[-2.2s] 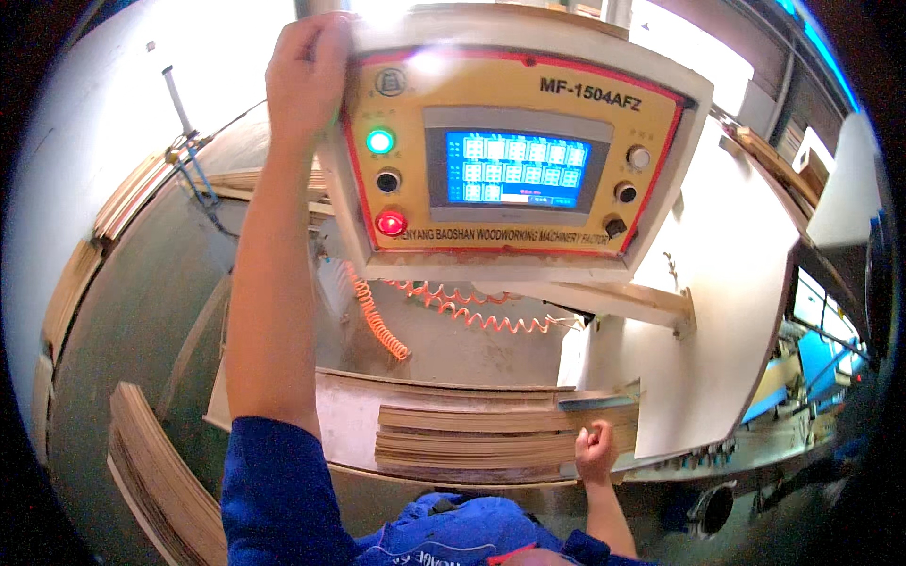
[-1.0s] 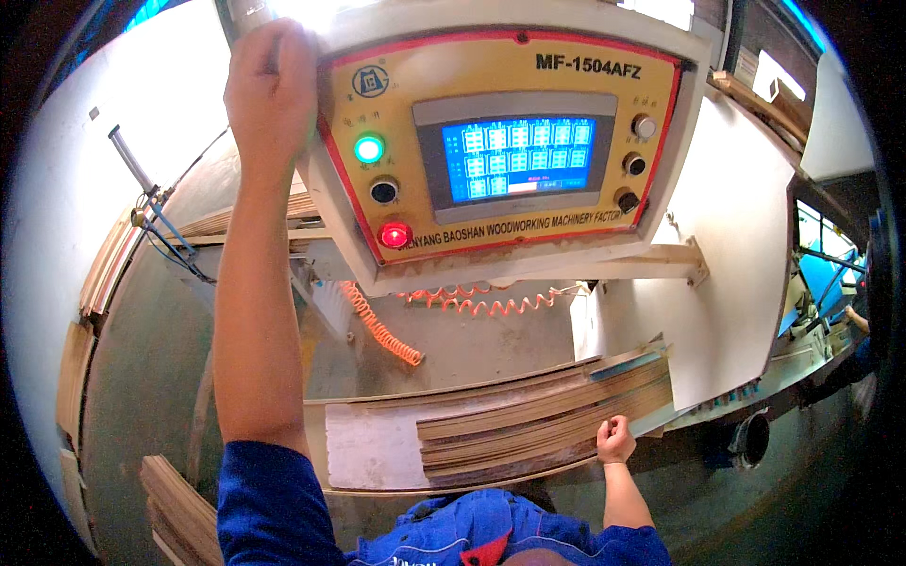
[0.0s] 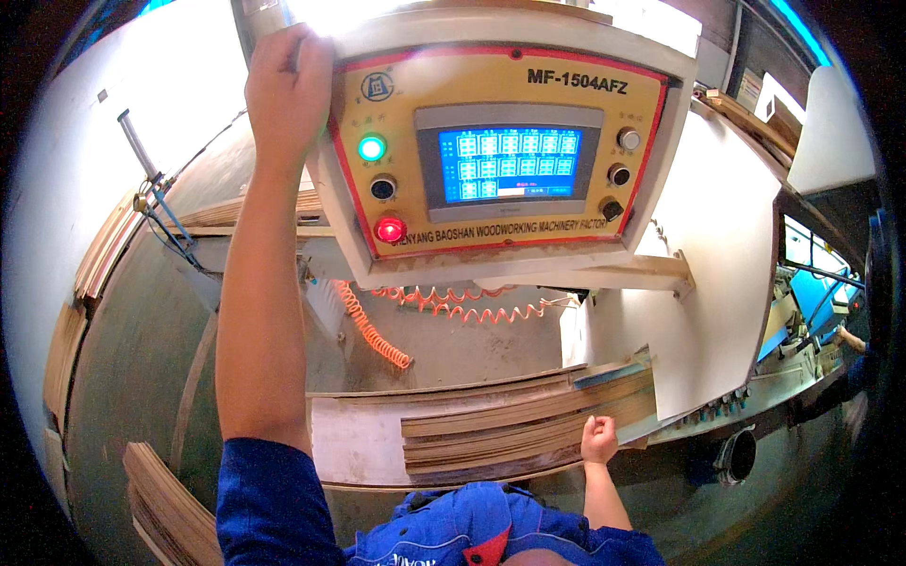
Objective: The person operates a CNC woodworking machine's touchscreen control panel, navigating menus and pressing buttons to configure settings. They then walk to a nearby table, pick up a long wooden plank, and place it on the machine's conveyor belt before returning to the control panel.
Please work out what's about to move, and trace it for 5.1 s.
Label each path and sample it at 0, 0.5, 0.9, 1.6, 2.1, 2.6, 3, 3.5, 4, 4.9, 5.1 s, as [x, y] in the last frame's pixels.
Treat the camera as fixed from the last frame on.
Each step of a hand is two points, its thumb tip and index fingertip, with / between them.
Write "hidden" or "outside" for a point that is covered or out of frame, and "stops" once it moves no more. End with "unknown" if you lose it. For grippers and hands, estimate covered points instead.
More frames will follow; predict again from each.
left hand: [320, 40]/[313, 30] [317, 39]/[313, 30] [317, 37]/[317, 27] [316, 36]/[321, 27] [316, 37]/[318, 28] [317, 36]/[319, 28] [315, 37]/[319, 29] [317, 41]/[316, 34] [320, 42]/[313, 34] [319, 44]/[316, 42] [325, 43]/[321, 50]
right hand: [589, 418]/[596, 421] [543, 304]/[552, 285] [515, 254]/[529, 222] [507, 246]/[522, 210] [490, 244]/[505, 200] [486, 245]/[499, 200] [482, 245]/[495, 200] [472, 256]/[483, 210] [445, 275]/[448, 235] [435, 269]/[441, 236] [413, 265]/[414, 217]

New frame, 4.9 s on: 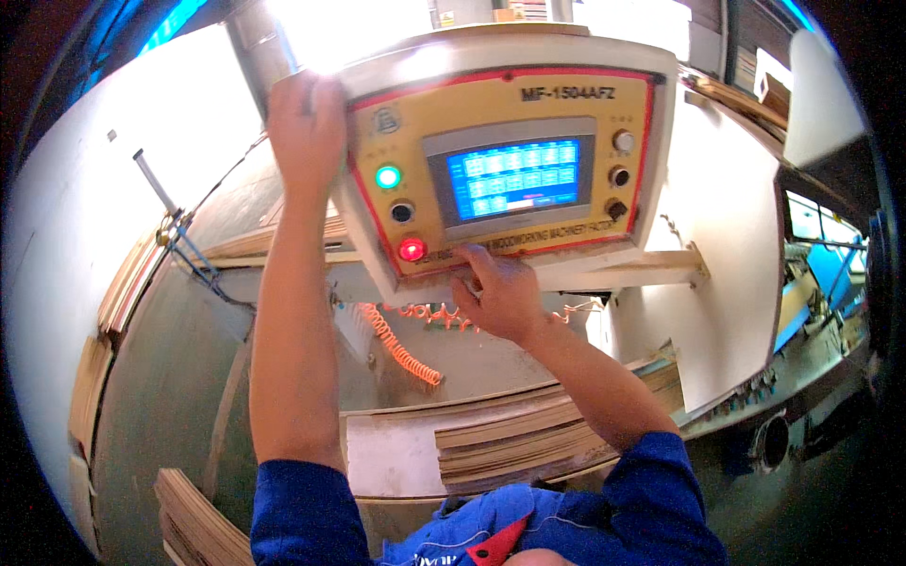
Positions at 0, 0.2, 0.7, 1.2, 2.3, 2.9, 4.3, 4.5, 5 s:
left hand: [325, 84]/[322, 82] [331, 83]/[328, 89] [332, 86]/[334, 74] [323, 83]/[319, 80] [347, 82]/[325, 88] [379, 97]/[331, 80] [376, 94]/[320, 78] [373, 97]/[320, 81] [381, 98]/[329, 77]
right hand: [455, 283]/[457, 252] [434, 281]/[431, 236] [418, 277]/[410, 222] [416, 276]/[411, 220] [417, 273]/[409, 214] [417, 274]/[412, 217] [397, 247]/[397, 181] [396, 248]/[395, 184] [398, 245]/[398, 192]

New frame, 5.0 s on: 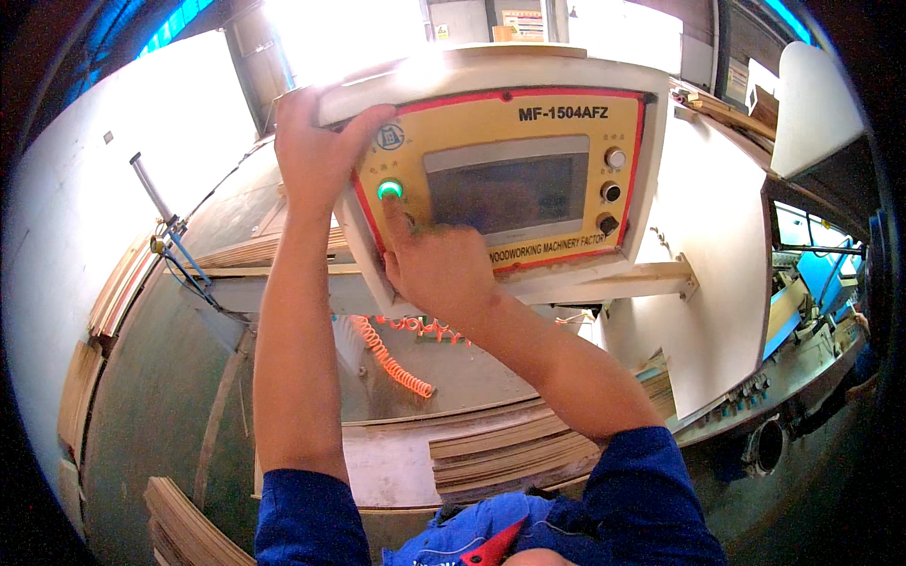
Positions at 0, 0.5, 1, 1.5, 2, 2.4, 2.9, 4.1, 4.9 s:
left hand: [387, 113]/[336, 90] [388, 114]/[340, 89] [381, 112]/[327, 92] [378, 110]/[333, 87] [384, 112]/[333, 92] [378, 112]/[329, 90] [361, 106]/[326, 84] [373, 111]/[328, 87] [375, 111]/[332, 87]
right hand: [398, 257]/[400, 205] [412, 292]/[405, 228] [412, 292]/[404, 232] [411, 285]/[402, 228] [414, 290]/[406, 233] [410, 293]/[405, 236] [618, 222]/[654, 205] [623, 219]/[624, 218] [624, 219]/[625, 223]

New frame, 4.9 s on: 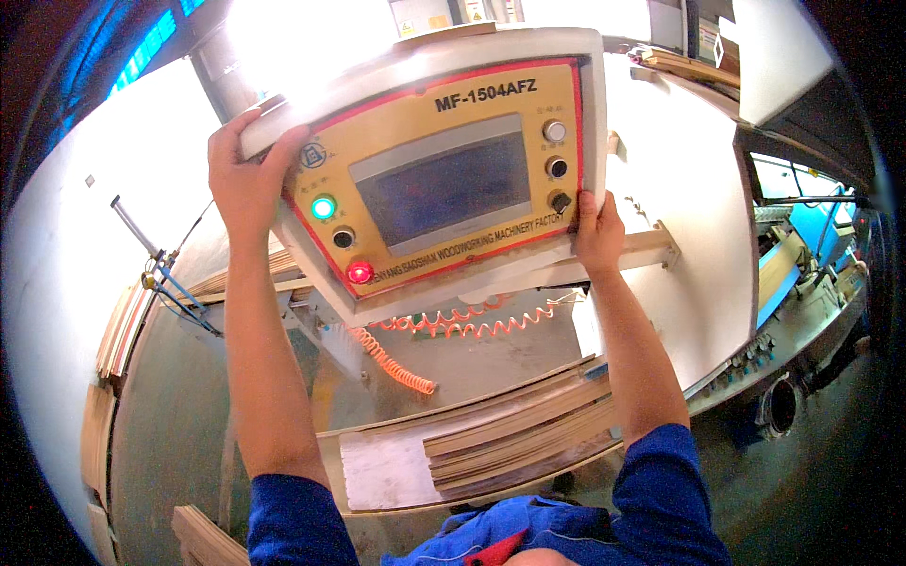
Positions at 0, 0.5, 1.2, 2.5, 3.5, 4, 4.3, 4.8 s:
left hand: [299, 133]/[258, 117] [297, 133]/[256, 118] [299, 133]/[259, 117] [299, 133]/[261, 116] [294, 132]/[254, 120] [260, 139]/[238, 125] [245, 111]/[233, 91] [266, 86]/[262, 85]
right hand: [584, 194]/[588, 197] [583, 194]/[588, 194] [584, 194]/[588, 197] [586, 193]/[588, 194] [583, 194]/[587, 196] [566, 196]/[578, 196] [577, 193]/[587, 194] [580, 208]/[592, 209]

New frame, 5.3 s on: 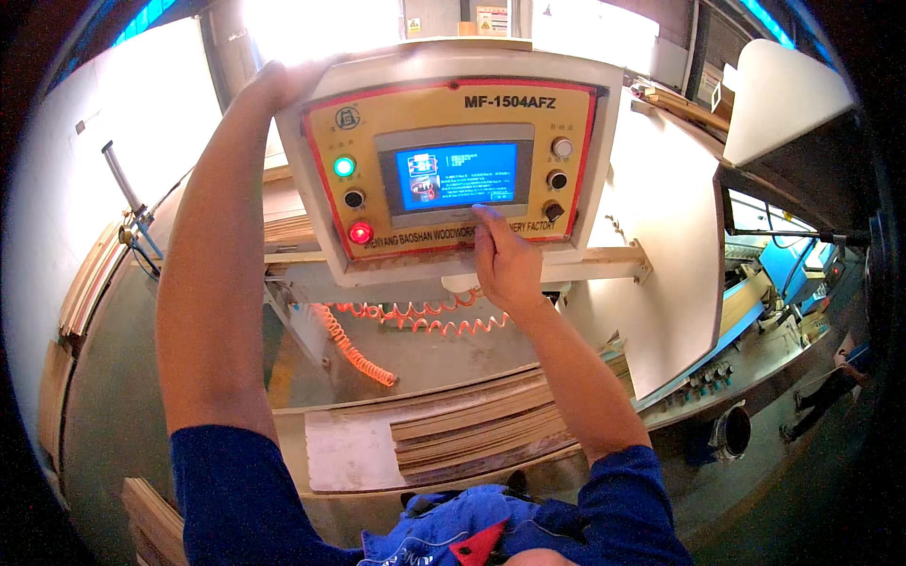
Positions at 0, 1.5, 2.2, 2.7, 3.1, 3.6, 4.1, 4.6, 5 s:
left hand: [333, 65]/[342, 55] [335, 54]/[327, 68] [339, 56]/[320, 66] [329, 54]/[315, 70] [335, 64]/[332, 62] [331, 63]/[337, 57] [327, 60]/[337, 54] [332, 60]/[336, 55] [337, 58]/[330, 58]
right hand: [480, 232]/[481, 210] [499, 231]/[496, 211] [494, 231]/[490, 210] [486, 227]/[481, 207] [439, 228]/[431, 197] [438, 227]/[434, 201] [456, 236]/[450, 204] [438, 228]/[432, 197] [432, 227]/[426, 198]

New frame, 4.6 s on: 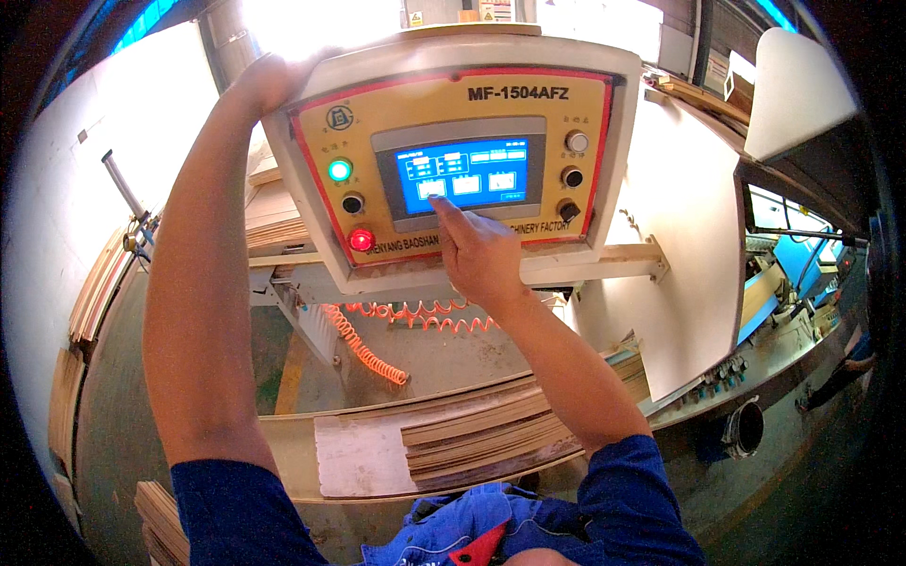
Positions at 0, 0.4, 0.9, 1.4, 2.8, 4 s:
left hand: [324, 55]/[329, 50] [329, 53]/[323, 53] [331, 53]/[324, 55] [325, 55]/[330, 49] [282, 306]/[280, 304] [442, 298]/[433, 266]
right hand: [445, 231]/[437, 198] [439, 230]/[431, 199] [443, 225]/[435, 199] [441, 232]/[433, 196] [589, 401]/[595, 393] [734, 245]/[755, 253]

